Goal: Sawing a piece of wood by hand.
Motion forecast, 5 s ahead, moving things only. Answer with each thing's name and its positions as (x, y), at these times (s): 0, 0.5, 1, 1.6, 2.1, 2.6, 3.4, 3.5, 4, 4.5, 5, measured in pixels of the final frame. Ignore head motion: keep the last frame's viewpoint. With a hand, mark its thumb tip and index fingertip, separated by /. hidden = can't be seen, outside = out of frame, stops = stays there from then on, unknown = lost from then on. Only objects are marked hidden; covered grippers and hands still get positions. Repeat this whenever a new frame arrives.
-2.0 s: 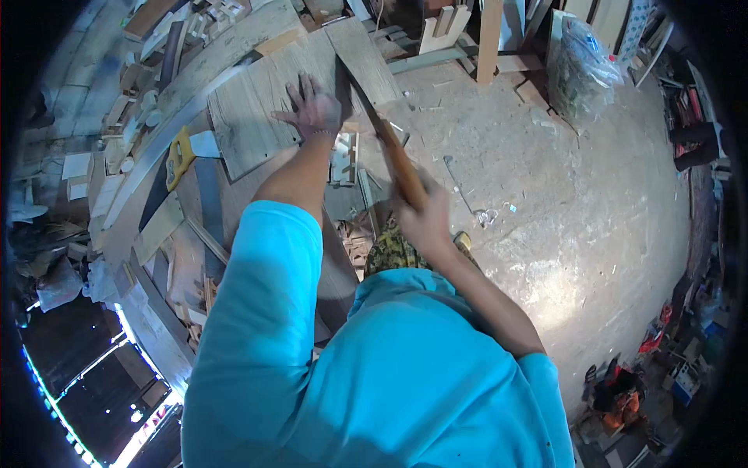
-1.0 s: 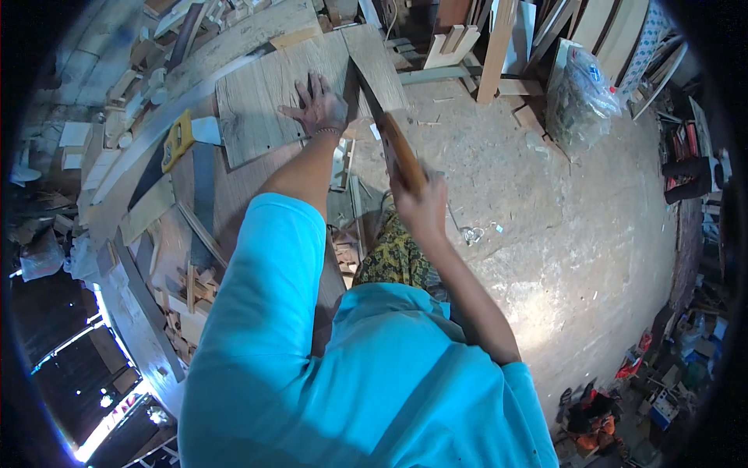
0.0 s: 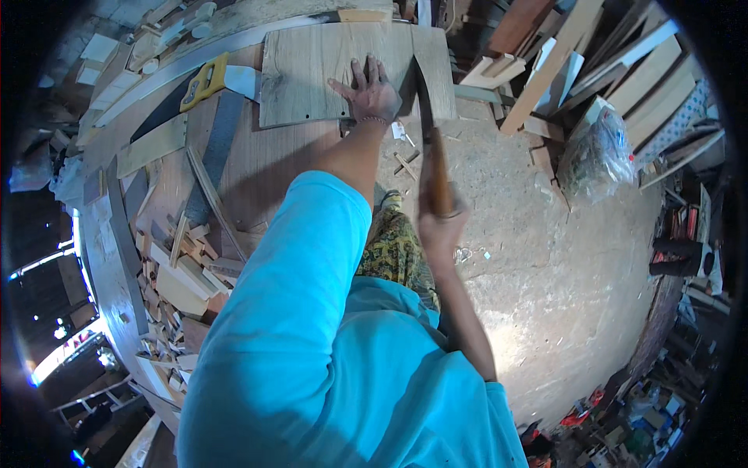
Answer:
hand saw with brown wooden handle: (432, 138) (412, 143) (422, 134) (442, 176) (429, 126) (421, 110) (440, 182) (433, 162) (438, 181) (418, 115) (412, 108)
left hand: (387, 89)/(375, 62) (365, 93)/(353, 69) (363, 84)/(362, 64) (376, 85)/(370, 65) (374, 85)/(370, 66) (378, 81)/(371, 63) (385, 87)/(375, 63) (386, 87)/(375, 64) (386, 86)/(377, 62) (373, 91)/(369, 71) (368, 83)/(364, 65)
right hand: (425, 188)/(429, 193) (402, 204)/(412, 192) (411, 193)/(420, 193) (441, 228)/(449, 229) (429, 180)/(439, 182) (421, 149)/(431, 155) (439, 231)/(443, 232) (438, 207)/(442, 210) (436, 226)/(440, 233) (411, 161)/(421, 163) (402, 149)/(413, 154)

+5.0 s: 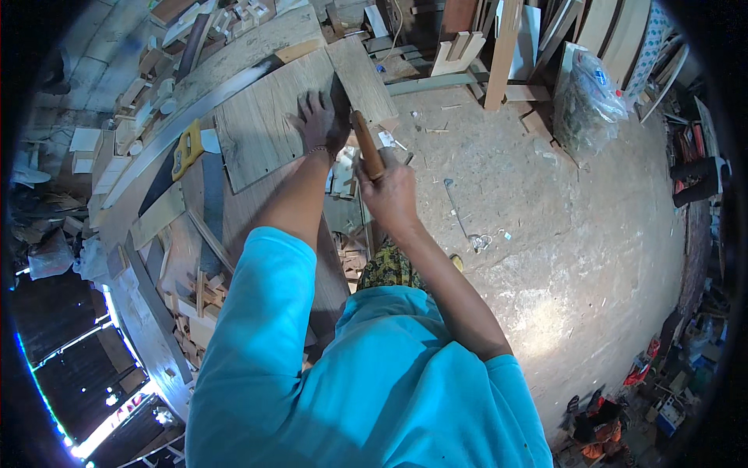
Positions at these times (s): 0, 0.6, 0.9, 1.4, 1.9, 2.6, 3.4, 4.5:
hand saw with brown wooden handle: (359, 122) (368, 122) (360, 122) (360, 131) (355, 128) (384, 168) (376, 151) (392, 187)
left hand: (328, 108)/(320, 92) (333, 104)/(323, 85) (326, 95)/(317, 78) (319, 93)/(310, 77) (317, 121)/(308, 103) (332, 111)/(318, 95) (334, 108)/(318, 89) (334, 106)/(318, 88)
right hand: (361, 163)/(374, 164) (376, 165)/(387, 165) (369, 167)/(383, 169) (366, 190)/(375, 185) (356, 172)/(369, 169) (399, 228)/(409, 221) (391, 205)/(401, 202) (403, 241)/(411, 244)

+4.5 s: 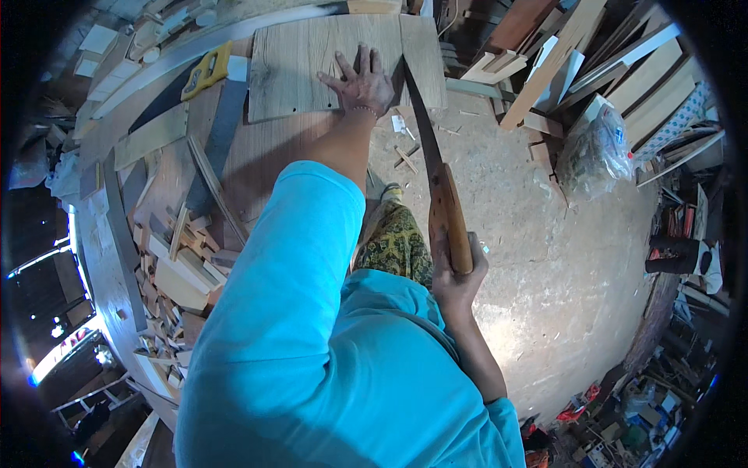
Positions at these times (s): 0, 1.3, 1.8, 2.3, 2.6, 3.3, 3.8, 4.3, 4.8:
hand saw with brown wooden handle: (441, 172) (431, 134) (426, 140) (431, 145) (426, 94) (424, 100) (423, 92) (423, 105) (427, 127)
right hand: (438, 228)/(442, 233) (432, 174)/(438, 172) (432, 182)/(434, 185) (434, 198)/(436, 196) (426, 115)/(428, 123) (420, 148)/(428, 150) (422, 125)/(427, 128) (426, 146)/(432, 151) (430, 172)/(434, 171)

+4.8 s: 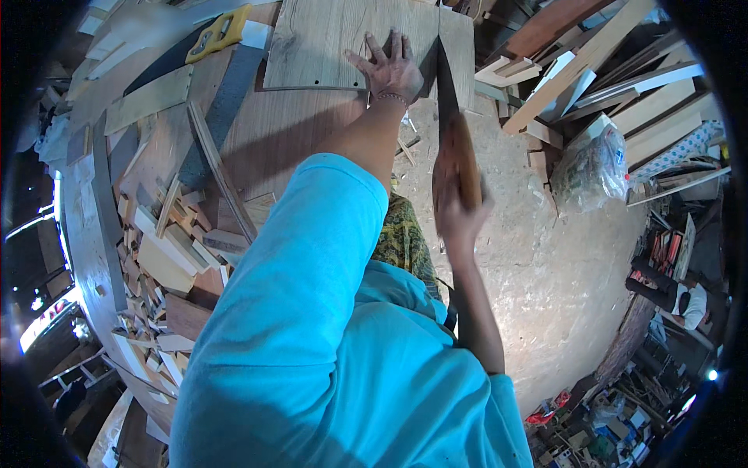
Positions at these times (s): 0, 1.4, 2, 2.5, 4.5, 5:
hand saw with brown wooden handle: (453, 124) (457, 97) (462, 110) (456, 84) (464, 106) (464, 99)
right hand: (451, 169)/(454, 169) (450, 138)/(451, 141) (458, 157)/(461, 159) (454, 114)/(457, 120) (443, 155)/(450, 155) (443, 151)/(451, 147)

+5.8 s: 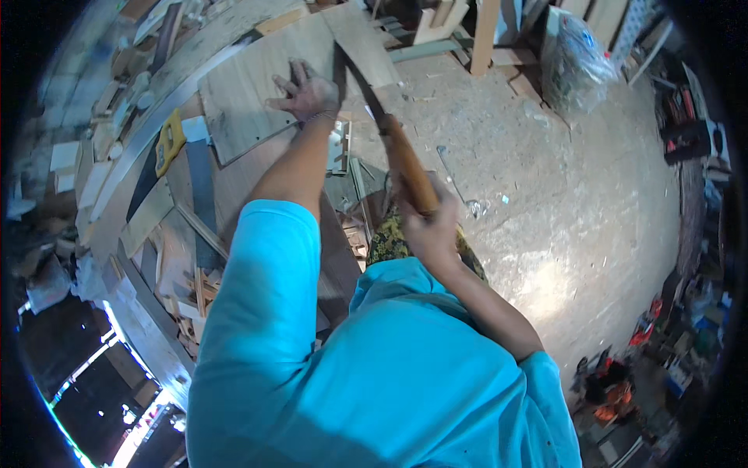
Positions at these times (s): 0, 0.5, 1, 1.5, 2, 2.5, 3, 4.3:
hand saw with brown wooden handle: (389, 126) (357, 68) (363, 74) (361, 74) (351, 82) (352, 71) (352, 72) (360, 71)
left hand: (324, 81)/(302, 59) (323, 80)/(305, 65) (329, 91)/(307, 72) (327, 90)/(307, 74) (334, 99)/(321, 72) (327, 90)/(317, 65) (322, 81)/(317, 55) (321, 75)/(309, 55)
right hand: (390, 179)/(399, 169) (368, 101)/(376, 100) (376, 117)/(381, 116) (374, 118)/(384, 114) (350, 131)/(366, 123) (351, 99)/(369, 112) (354, 102)/(366, 117) (372, 108)/(387, 124)

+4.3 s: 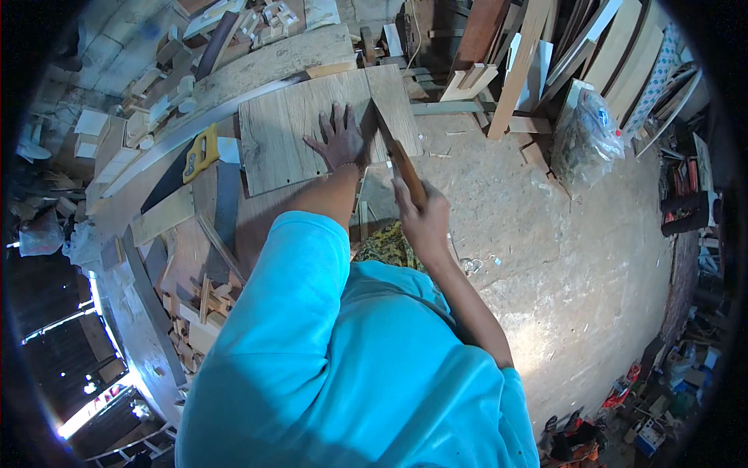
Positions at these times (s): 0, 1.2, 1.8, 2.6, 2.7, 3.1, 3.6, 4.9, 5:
hand saw with brown wooden handle: (395, 149) (390, 142) (395, 144) (396, 147) (392, 142) (409, 170) (405, 160) (429, 207) (429, 199)
left hand: (355, 128)/(348, 106) (374, 140)/(362, 116) (370, 136)/(362, 114) (378, 141)/(365, 117) (377, 139)/(363, 116) (370, 134)/(362, 113) stops
right hand: (399, 186)/(408, 199) (395, 176)/(405, 184) (399, 184)/(407, 188) (397, 183)/(405, 187) (397, 179)/(406, 184) (413, 216)/(422, 218) (412, 211)/(421, 210) (431, 250)/(438, 247) (431, 237)/(437, 234)

